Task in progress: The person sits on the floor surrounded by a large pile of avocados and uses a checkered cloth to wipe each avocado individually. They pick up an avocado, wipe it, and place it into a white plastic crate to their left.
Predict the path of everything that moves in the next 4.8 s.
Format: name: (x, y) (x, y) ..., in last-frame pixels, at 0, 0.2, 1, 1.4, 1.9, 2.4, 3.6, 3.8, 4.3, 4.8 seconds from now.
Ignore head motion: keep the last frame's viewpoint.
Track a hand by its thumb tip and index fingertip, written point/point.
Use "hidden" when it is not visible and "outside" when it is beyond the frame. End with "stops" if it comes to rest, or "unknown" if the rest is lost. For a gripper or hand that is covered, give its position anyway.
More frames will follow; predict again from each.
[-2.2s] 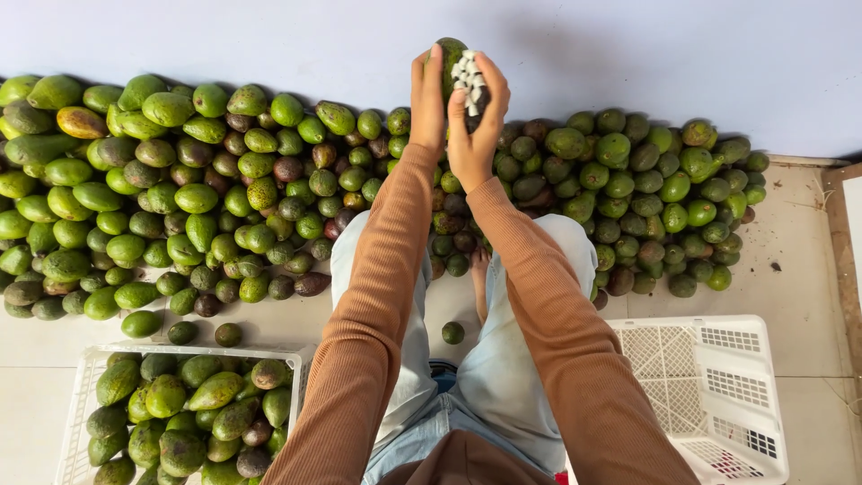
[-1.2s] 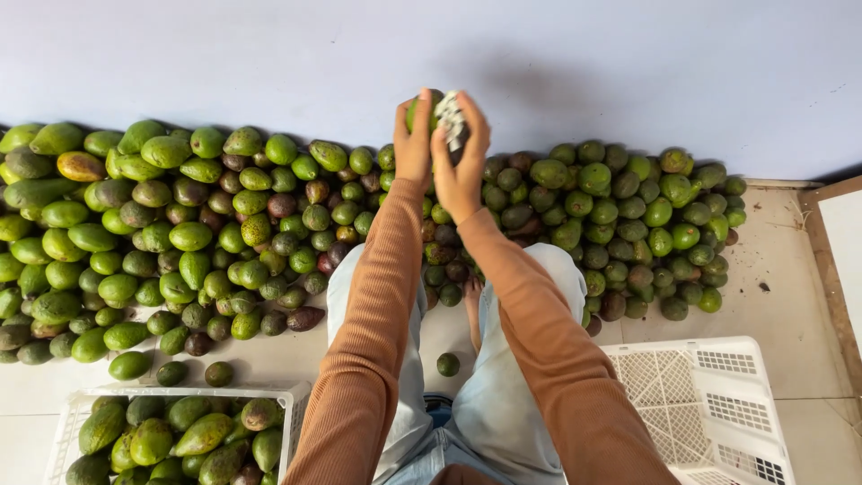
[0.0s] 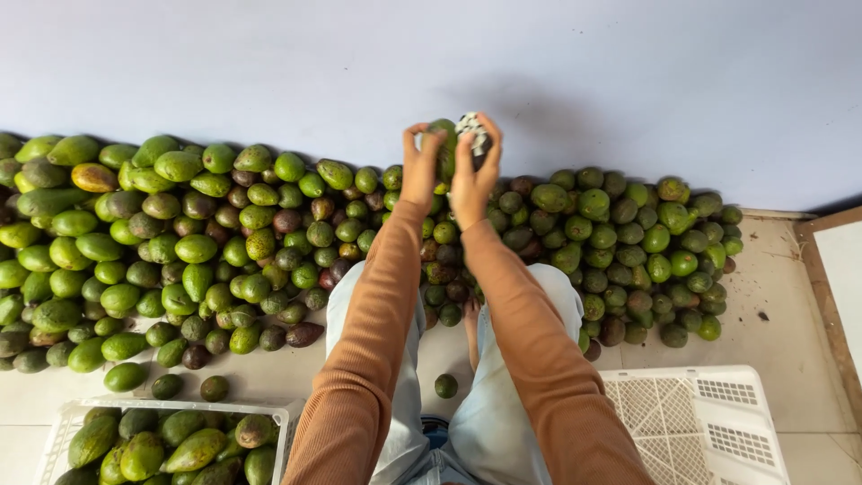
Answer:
black-and-white checkered cloth: (473, 135) (487, 134) (473, 130) (484, 159) (492, 161) (498, 161) (494, 151) (507, 132) (477, 136) (489, 140)
large green avocado with dark patches: (439, 145) (448, 140) (429, 144) (304, 272) (89, 484) outside outside hidden hidden hidden
green avocado: hidden hidden hidden hidden hidden hidden (411, 155) (468, 125) (441, 137) (456, 162)
left hand: (449, 126)/(433, 123) (461, 132)/(441, 128) (449, 122)/(439, 125) (279, 259)/(293, 251) outside (344, 310)/(335, 312) (421, 131)/(409, 127) (482, 110)/(474, 117) (460, 125)/(445, 119) (473, 141)/(464, 139)
right hand: (465, 134)/(476, 116) (478, 132)/(489, 116) (470, 126)/(482, 110) (514, 150)/(486, 144) (520, 151)/(496, 145) (527, 149)/(501, 145) (505, 129)/(505, 129) (499, 133)/(518, 111) (465, 139)/(487, 114) (485, 137)/(495, 121)

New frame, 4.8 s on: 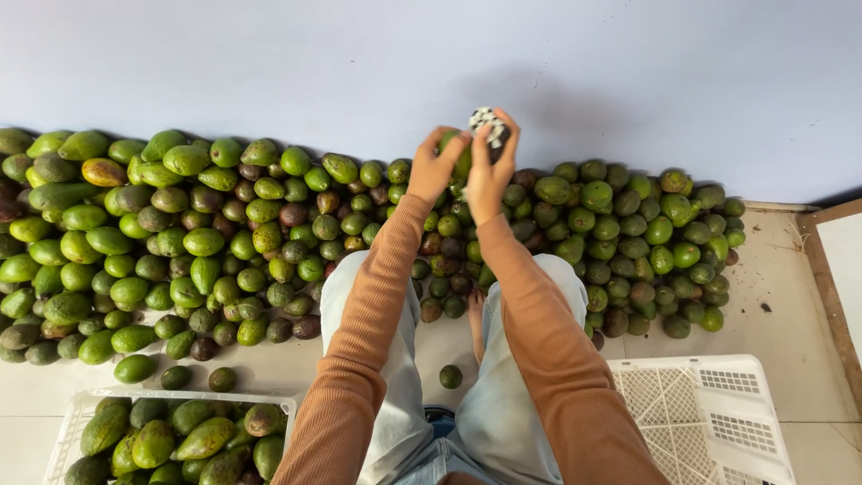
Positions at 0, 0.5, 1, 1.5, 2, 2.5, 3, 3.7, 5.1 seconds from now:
black-and-white checkered cloth: (489, 131) (484, 133) (478, 138) (474, 142) (462, 145) (459, 142) (461, 147) (499, 128) (502, 123)
green avocado: (457, 154) (450, 134) (445, 133) (443, 133) (442, 136) (439, 132) (444, 134) (462, 140) (467, 139)
left hand: (473, 132)/(465, 130) (471, 122)/(456, 115) (467, 120)/(452, 115) (460, 114)/(451, 115) (434, 114)/(438, 121) (442, 113)/(442, 119) (430, 114)/(440, 123) (476, 125)/(468, 118) (478, 129)/(450, 115)
right hand: (485, 127)/(495, 112) (474, 136)/(493, 115) (468, 138)/(483, 119) (465, 142)/(480, 124) (456, 148)/(468, 126) (453, 148)/(465, 127) (453, 148)/(467, 125) (499, 122)/(508, 107) (500, 123)/(513, 105)

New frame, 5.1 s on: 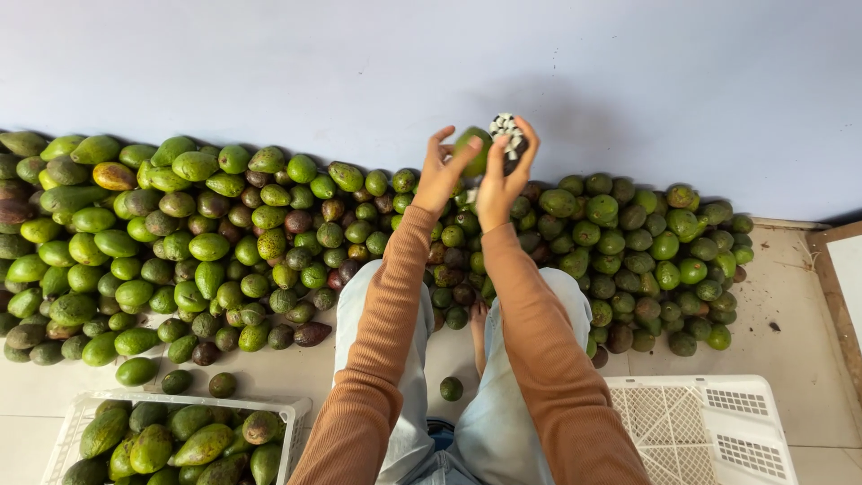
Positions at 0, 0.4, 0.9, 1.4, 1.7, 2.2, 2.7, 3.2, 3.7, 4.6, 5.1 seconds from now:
black-and-white checkered cloth: (506, 137) (486, 158) (542, 157) (540, 164) (522, 173) (510, 176) (506, 170) (511, 155) (496, 137) (479, 146) (489, 137)
green avocado: (471, 152) (373, 166) hidden hidden hidden hidden hidden hidden hidden hidden hidden
dark green avocado: hidden hidden hidden hidden hidden hidden (353, 236) (409, 153) (457, 147) (455, 153) (457, 163)
left hand: (482, 143)/(455, 128) (391, 154)/(375, 149) (218, 437)/(173, 446) unknown
right hand: (504, 138)/(517, 120) (505, 135)/(505, 127) (583, 135)/(570, 137) (583, 141)/(561, 147) (556, 168)/(529, 167) (541, 165)/(520, 165) (537, 159)/(514, 162) (522, 143)/(521, 139) (492, 139)/(506, 116) (464, 149)/(484, 123) (478, 141)/(495, 117)

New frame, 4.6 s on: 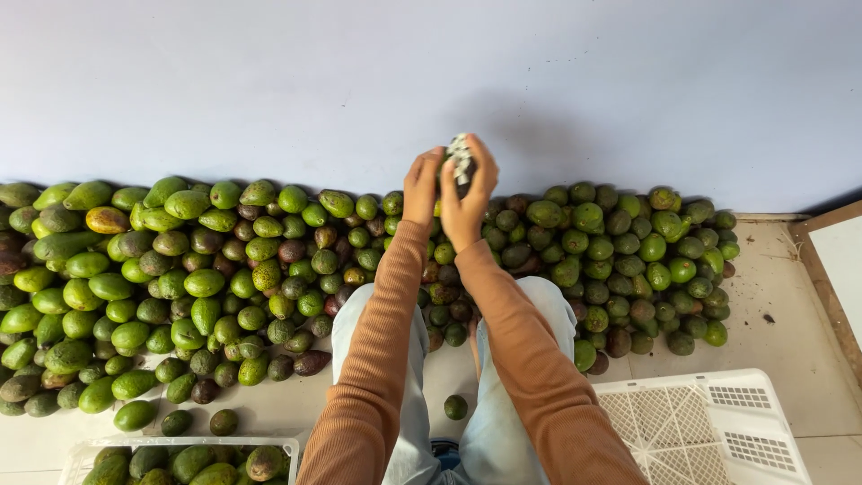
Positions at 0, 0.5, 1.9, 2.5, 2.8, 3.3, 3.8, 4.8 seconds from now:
black-and-white checkered cloth: (461, 159) (470, 150) (482, 153) (472, 162) (473, 156) (485, 156) (475, 161) (473, 167)
left hand: (436, 147)/(445, 148) (443, 149)/(446, 147) (453, 157)/(444, 148) (450, 153)/(446, 152) (458, 156)/(446, 150) (466, 161)/(454, 151) (447, 155)/(435, 145) (452, 154)/(448, 155)
right hand: (447, 162)/(464, 137) (459, 154)/(474, 131) (473, 153)/(483, 138) (466, 164)/(476, 146) (468, 159)/(477, 140) (481, 157)/(489, 141) (473, 163)/(481, 146) (467, 165)/(480, 149)

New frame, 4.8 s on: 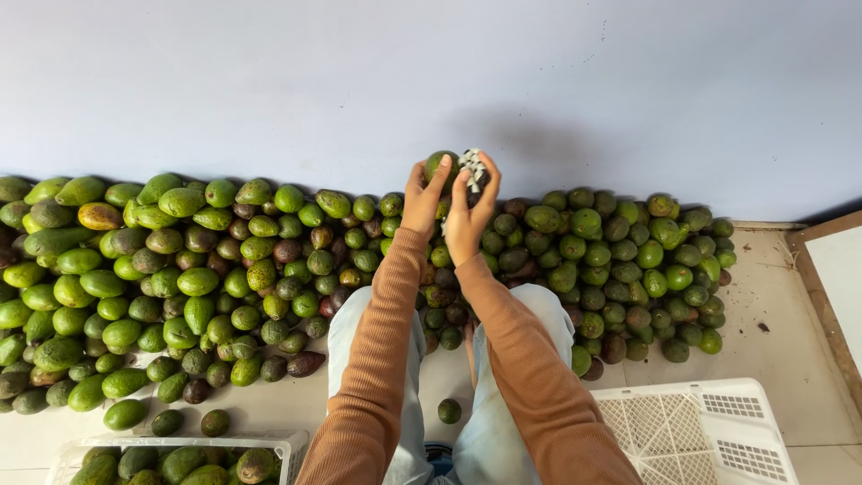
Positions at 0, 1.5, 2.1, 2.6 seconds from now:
left hand: (451, 158)/(447, 158) (449, 163)/(434, 157) (463, 173)/(445, 160) (458, 163)/(446, 159)

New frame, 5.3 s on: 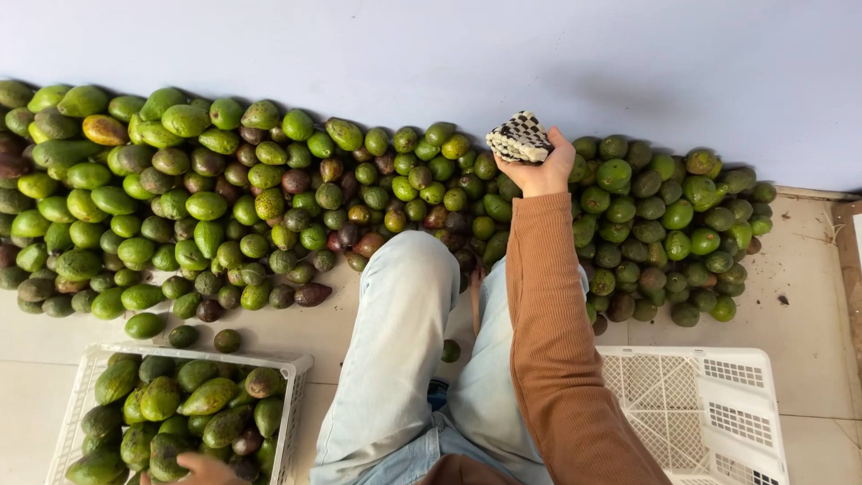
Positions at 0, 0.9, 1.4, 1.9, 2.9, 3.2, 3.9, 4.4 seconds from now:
black-and-white checkered cloth: (520, 139) (558, 134) (535, 130) (506, 130) (467, 121) (511, 112) (466, 130) (484, 116)
small green avocado: (439, 135) (438, 128) (428, 120) (461, 100) (435, 95) (476, 114) (452, 97) (458, 101)
right hand: (553, 131)/(529, 133) (578, 120)/(568, 120) (556, 120)/(547, 124) (508, 108)/(513, 105) (457, 118)/(483, 86) (494, 99)/(516, 75) (457, 123)/(471, 97) (471, 110)/(485, 90)

